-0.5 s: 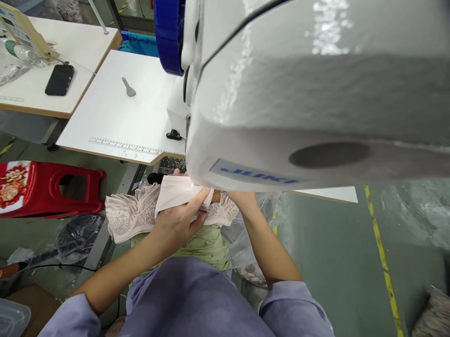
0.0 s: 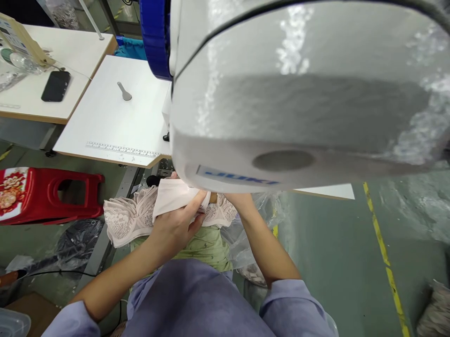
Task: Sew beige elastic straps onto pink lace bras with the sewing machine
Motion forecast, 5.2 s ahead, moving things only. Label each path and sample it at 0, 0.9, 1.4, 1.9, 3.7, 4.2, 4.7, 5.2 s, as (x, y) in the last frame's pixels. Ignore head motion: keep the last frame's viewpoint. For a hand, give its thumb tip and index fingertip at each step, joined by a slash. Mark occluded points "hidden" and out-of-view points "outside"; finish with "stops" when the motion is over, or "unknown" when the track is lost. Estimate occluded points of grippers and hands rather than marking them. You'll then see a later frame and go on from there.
pink lace bra: (191, 200) (202, 205) (209, 206) (217, 234) (240, 232) (196, 209) (188, 212) (203, 214)
pink lace bra: (129, 216) (129, 216) (129, 216) (129, 216) (129, 216) (129, 216) (130, 226) (170, 279)
left hand: (200, 214)/(205, 190) (199, 213)/(201, 190) (202, 214)/(205, 189) (221, 261)/(218, 231) (167, 216)/(173, 206) (155, 239)/(153, 213) (119, 230)/(113, 227) (169, 246)/(165, 252)

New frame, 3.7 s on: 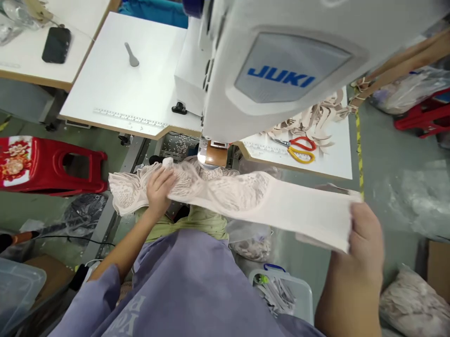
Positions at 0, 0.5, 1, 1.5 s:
pink lace bra: (243, 195) (200, 181) (192, 183) (210, 178)
pink lace bra: (130, 190) (130, 190) (136, 192) (182, 223)
left hand: (172, 185)/(178, 177) (160, 208)/(157, 184) (126, 197)/(120, 195) (177, 202)/(173, 209)
right hand: (351, 204)/(328, 196) (206, 196)/(202, 178) (196, 197)/(199, 176) unknown

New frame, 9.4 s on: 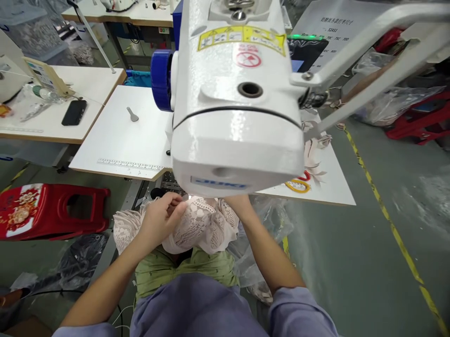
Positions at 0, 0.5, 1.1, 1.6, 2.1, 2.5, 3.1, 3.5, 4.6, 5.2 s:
pink lace bra: (200, 224) (246, 274) (207, 235) (208, 239) (205, 248) (206, 247) (211, 243) (207, 239) (208, 246) (208, 245)
beige elastic strap: hidden (259, 206) (259, 213) (208, 249) (213, 244) hidden hidden hidden hidden hidden
left hand: (184, 205)/(183, 205) (238, 298)/(227, 299) (162, 215)/(167, 209) (201, 248)/(202, 250) (198, 252)/(204, 252) (196, 253)/(198, 255) (195, 253)/(193, 259) (198, 245)/(200, 248) (203, 243)/(205, 243) (200, 219)/(195, 220)
right hand: (212, 177)/(214, 179) (274, 219)/(278, 221) (268, 210)/(272, 212) (208, 251)/(208, 248) (214, 245)/(215, 247) (200, 271)/(197, 274) (198, 264)/(194, 269) (202, 259)/(194, 259) (210, 246)/(206, 248) (209, 217)/(208, 221)

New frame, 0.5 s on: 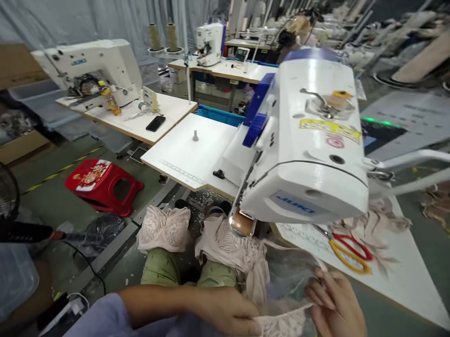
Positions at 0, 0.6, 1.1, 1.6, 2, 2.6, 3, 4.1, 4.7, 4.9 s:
pink lace bra: (271, 314) (234, 256) (238, 258) (233, 264) (237, 263) (242, 263) (241, 256) (241, 261) (244, 259) (245, 251)
beige elastic strap: (302, 252) (298, 261) (236, 267) (243, 265) hidden hidden hidden hidden hidden hidden
left hand: (255, 335)/(242, 329) (198, 219)/(201, 216) (230, 262)/(229, 266) (228, 264)/(231, 268) (228, 263)/(227, 266) (224, 263)/(221, 268) (230, 257)/(230, 261) (238, 256)/(240, 258) (242, 234)/(234, 233) (226, 223)/(240, 224)
right hand: (319, 271)/(323, 277) (310, 261)/(314, 267) (235, 269)/(236, 267) (245, 266)/(242, 269) (228, 280)/(223, 282) (224, 275)/(219, 277) (232, 271)/(226, 267) (243, 262)/(238, 263) (252, 235)/(249, 239) (252, 223)/(256, 236)

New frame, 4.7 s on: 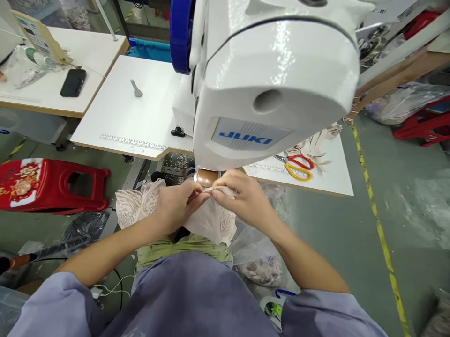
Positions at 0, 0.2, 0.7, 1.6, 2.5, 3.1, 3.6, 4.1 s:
pink lace bra: (211, 217) (211, 209) (207, 207) (219, 199) (222, 198) (219, 198) (214, 200) (183, 227)
left hand: (205, 193)/(198, 195) (187, 189)/(202, 184) (185, 189)/(200, 180) (198, 189)/(207, 179) (197, 187)/(205, 181) (193, 188)/(203, 180) (193, 185)/(192, 182) (167, 202)/(171, 211)
right hand: (214, 192)/(212, 196) (213, 178)/(219, 190) (211, 187)/(207, 177) (221, 177)/(217, 180) (219, 172)/(216, 175) (220, 174)/(219, 176) (221, 177)/(223, 176) (172, 231)/(175, 224)

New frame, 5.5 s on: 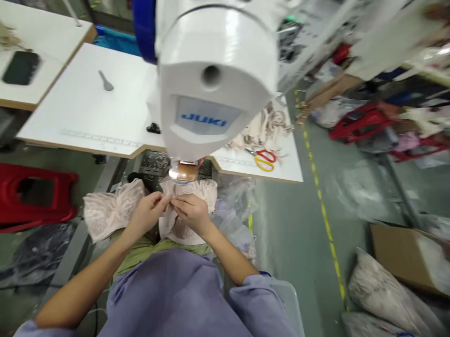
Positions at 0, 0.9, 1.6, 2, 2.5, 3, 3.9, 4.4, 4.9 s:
red and yellow scissors: (262, 158) (202, 233) (188, 228) (180, 223) (211, 218) (249, 159) stops
pink lace bra: (186, 213) (183, 218) (179, 216) (179, 218) (180, 213) (189, 215) (202, 191) (201, 188) (199, 187)
left hand: (170, 198)/(166, 209) (168, 198)/(170, 207) (168, 197)/(167, 208) (170, 200)/(172, 208) (163, 198)/(166, 197) (168, 197)/(168, 201) (184, 182)/(188, 176) (184, 180)/(187, 175) (181, 180)/(183, 176)
right hand: (184, 201)/(178, 199) (213, 237)/(213, 220) (198, 234)/(198, 218) (189, 228)/(189, 214) (216, 218)/(216, 208) (217, 189)/(216, 183) (200, 162)/(202, 163) (200, 160)/(203, 164) (197, 154)/(198, 158)

